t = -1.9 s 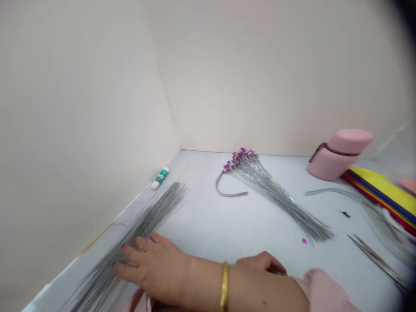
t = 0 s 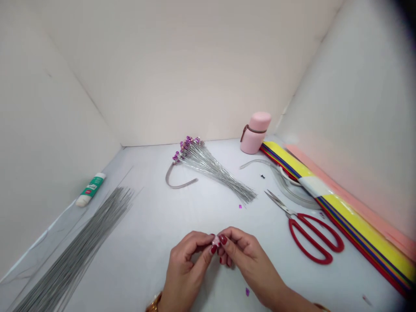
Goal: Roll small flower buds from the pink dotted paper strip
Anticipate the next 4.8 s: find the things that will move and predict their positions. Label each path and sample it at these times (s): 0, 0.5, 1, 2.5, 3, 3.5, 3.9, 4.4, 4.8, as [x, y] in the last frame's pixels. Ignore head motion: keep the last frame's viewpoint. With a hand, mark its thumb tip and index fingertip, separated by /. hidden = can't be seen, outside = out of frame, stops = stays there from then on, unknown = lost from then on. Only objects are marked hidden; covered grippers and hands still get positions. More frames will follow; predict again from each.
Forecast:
left hand: [214, 247]/[219, 244] [217, 253]/[224, 249] [215, 253]/[223, 251] [215, 251]/[222, 247] [216, 255]/[224, 251] [216, 256]/[223, 250] [215, 258]/[221, 256] [215, 253]/[220, 253] [216, 253]/[223, 246]
right hand: [220, 238]/[218, 248] [225, 251]/[221, 251] [225, 251]/[217, 248] [226, 251]/[215, 250] [225, 244]/[217, 253] [225, 250]/[215, 245] [227, 254]/[214, 249] [228, 251]/[214, 241] [225, 250]/[217, 249]

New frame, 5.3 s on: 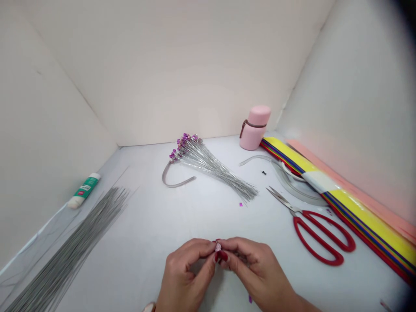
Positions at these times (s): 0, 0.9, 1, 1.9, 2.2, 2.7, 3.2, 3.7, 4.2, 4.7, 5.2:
left hand: [214, 258]/[224, 253] [213, 255]/[223, 249] [213, 254]/[223, 246] [215, 255]/[221, 248] [215, 257]/[222, 252] [211, 258]/[218, 257] [212, 253]/[220, 249] [215, 256]/[219, 252] [211, 256]/[216, 257] [211, 255]/[218, 252] [213, 256]/[220, 250]
right hand: [224, 253]/[214, 253] [224, 249]/[212, 245] [224, 248]/[213, 246] [224, 249]/[218, 251] [225, 253]/[215, 253] [228, 256]/[215, 255] [225, 250]/[213, 246] [223, 252]/[210, 249] [230, 256]/[213, 252] [230, 256]/[212, 245] [229, 253]/[219, 252]

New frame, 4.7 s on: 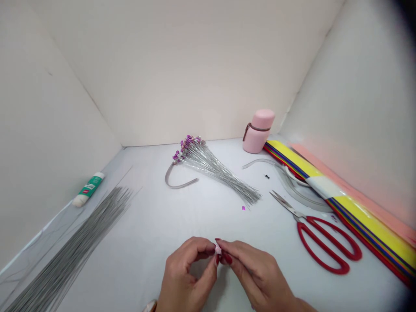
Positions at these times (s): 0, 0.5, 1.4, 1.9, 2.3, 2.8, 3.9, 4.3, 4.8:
left hand: [214, 258]/[221, 255] [216, 259]/[223, 254] [214, 262]/[222, 264] [215, 258]/[225, 256] [216, 261]/[227, 253] [214, 260]/[228, 254] [217, 255]/[226, 250] [216, 260]/[224, 257] [215, 258]/[222, 252]
right hand: [233, 260]/[216, 248] [232, 257]/[222, 256] [236, 259]/[222, 263] [232, 253]/[219, 250] [230, 258]/[217, 257] [231, 259]/[221, 269] [226, 257]/[217, 255] stops

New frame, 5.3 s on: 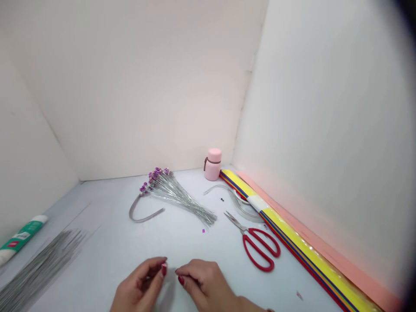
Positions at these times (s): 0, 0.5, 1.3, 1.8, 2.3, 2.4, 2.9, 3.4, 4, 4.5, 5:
bundle of pink dotted paper strips: [134, 220] [134, 220] [149, 288] [186, 278] [175, 275] [176, 274] [184, 256] [218, 220] [240, 209] [215, 234] [215, 234]
single pink dotted paper strip: hidden hidden hidden hidden hidden hidden hidden [171, 249] [130, 259] [180, 273] [179, 272]
right hand: [184, 278]/[173, 278] [184, 276]/[175, 283] [180, 276]/[175, 300] [179, 269]/[183, 264] [173, 283]/[178, 294] [174, 277]/[181, 291] [181, 263]/[188, 267] [217, 221]/[222, 223] [239, 212]/[244, 212] [197, 265]/[183, 252] [198, 264]/[186, 262]

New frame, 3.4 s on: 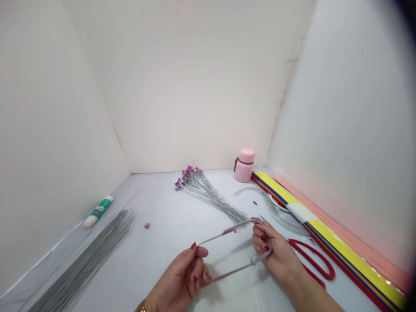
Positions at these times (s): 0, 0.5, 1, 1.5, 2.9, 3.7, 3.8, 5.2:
bundle of pink dotted paper strips: [255, 222] [283, 214] [254, 234] stops
single pink dotted paper strip: [209, 240] [173, 240] [218, 263] [216, 263] [222, 264] [206, 262] [207, 262] [217, 264]
left hand: [198, 245]/[205, 254] [173, 234]/[177, 230] [213, 267]/[221, 290] [210, 274]/[210, 268] [223, 282]/[231, 287] [205, 249]/[205, 261] [205, 249]/[207, 260] [218, 269]/[222, 279]
right hand: [254, 223]/[259, 226] [281, 218]/[286, 219] [234, 261]/[221, 245] [234, 260]/[221, 255] [222, 260]/[223, 262] [215, 286]/[209, 287] [218, 289]/[209, 293] [217, 265]/[220, 257]

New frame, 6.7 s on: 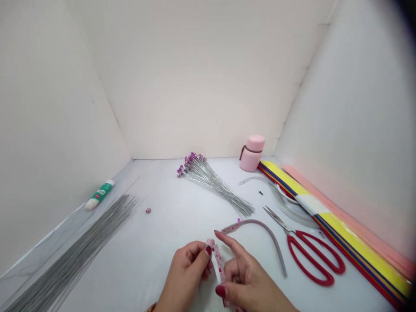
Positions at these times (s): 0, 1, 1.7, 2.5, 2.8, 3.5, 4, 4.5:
single pink dotted paper strip: [216, 256] [218, 261] [230, 248] [236, 244] [230, 243] [231, 238] [233, 238] [229, 241]
left hand: [213, 246]/[215, 264] [215, 255]/[221, 264] [224, 268]/[223, 291] [223, 266]/[222, 293] [224, 267]/[230, 277] [226, 274]/[235, 279] [224, 272]/[234, 277] [227, 264]/[229, 275]
right hand: [215, 287]/[216, 236] [218, 265]/[213, 253] [248, 225]/[241, 231] [235, 237]/[232, 252] [226, 254]/[229, 269] [226, 250]/[232, 264] [227, 249]/[232, 266] [225, 253]/[230, 262]

